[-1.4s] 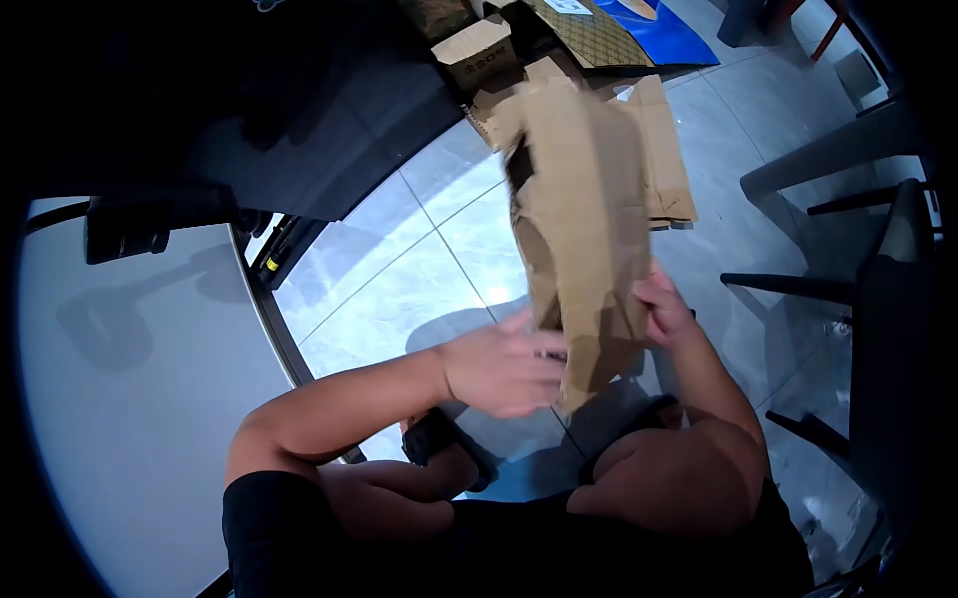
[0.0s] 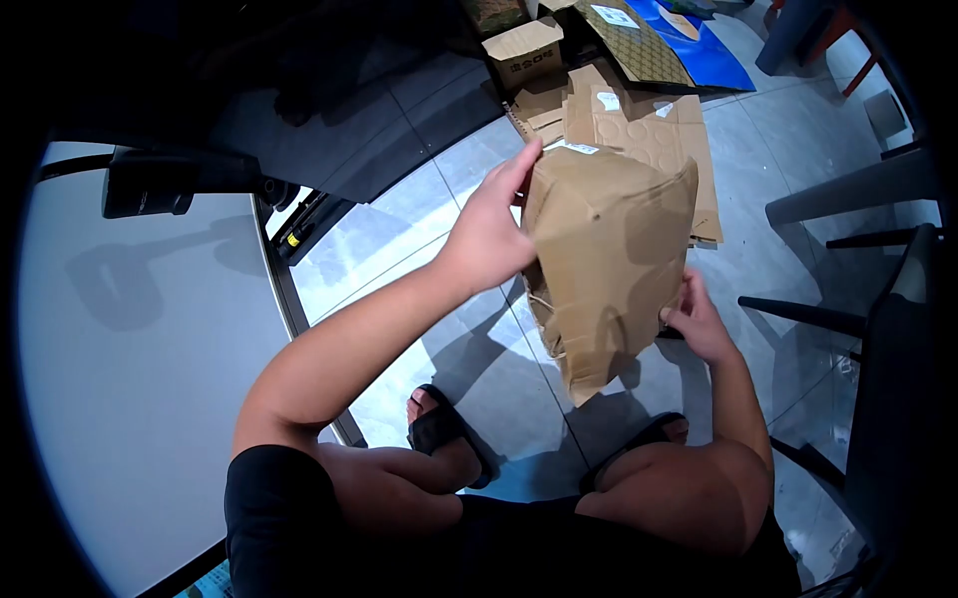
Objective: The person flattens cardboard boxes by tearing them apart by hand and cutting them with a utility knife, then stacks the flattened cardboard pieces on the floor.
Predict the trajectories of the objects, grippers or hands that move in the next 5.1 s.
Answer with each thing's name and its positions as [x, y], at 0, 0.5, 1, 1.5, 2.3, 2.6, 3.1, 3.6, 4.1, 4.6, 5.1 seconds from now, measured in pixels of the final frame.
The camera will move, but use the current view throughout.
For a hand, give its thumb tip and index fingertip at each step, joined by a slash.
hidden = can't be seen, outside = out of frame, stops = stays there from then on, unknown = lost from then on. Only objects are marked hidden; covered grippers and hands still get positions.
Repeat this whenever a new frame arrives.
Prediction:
torn brown cardboard box: [606, 262] [546, 312] [541, 301] [551, 306] [560, 308] [561, 305] [541, 270] [563, 278] [595, 296] [571, 273] [555, 262]
black utility knife: [674, 333] [675, 333] [676, 332] [655, 298] [649, 290] [648, 290] [679, 306] [709, 317] stops
left hand: [565, 228]/[538, 147] [550, 259]/[571, 219] [540, 253]/[558, 224] [546, 268]/[576, 235] [564, 260]/[585, 233] [567, 262]/[587, 237] [537, 215]/[552, 196] [552, 215]/[552, 161] [564, 235]/[581, 200] [539, 192]/[585, 189] [493, 197]/[504, 185]
right hand: [658, 317]/[657, 281] [599, 292]/[626, 216] [684, 343]/[687, 321] [669, 310]/[664, 279] [664, 302]/[657, 271] [663, 302]/[654, 274] [685, 317]/[687, 310] [611, 274]/[658, 206] [635, 247]/[642, 204] [582, 272]/[584, 251] [608, 303]/[601, 274]

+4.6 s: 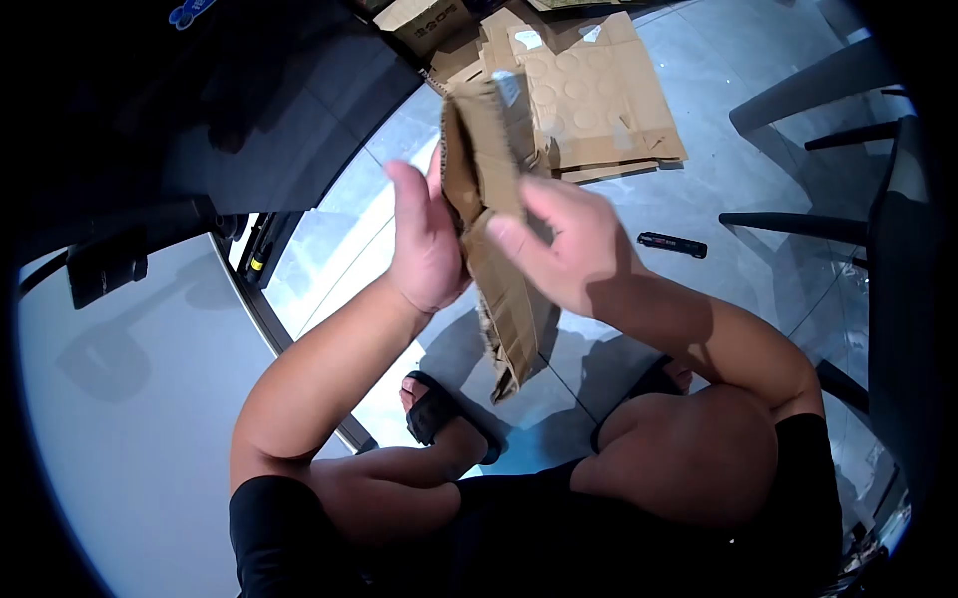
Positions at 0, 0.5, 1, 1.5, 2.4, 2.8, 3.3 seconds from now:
torn brown cardboard box: [491, 232] [491, 220] [622, 119] [589, 184] [505, 197] [510, 167] [526, 161]
black utility knife: [672, 244] [672, 244] [672, 244] [672, 244] [672, 244] [731, 273] [737, 212]
flattened cardboard stack with circular imprints: [588, 96] [588, 96] [588, 96] [501, 152] [512, 176] [464, 140] [449, 111]
left hand: [423, 153]/[487, 133] [401, 171]/[416, 155] [514, 162]/[476, 140] [465, 238]/[463, 239] [463, 249]/[446, 246] [438, 195]/[421, 172] [501, 207]/[493, 148]
right hand: [502, 227]/[505, 203] [563, 251]/[551, 220] [656, 118]/[653, 116] [634, 183]/[634, 170] [612, 256]/[605, 221] [717, 287]/[722, 270] [674, 103]/[672, 91]

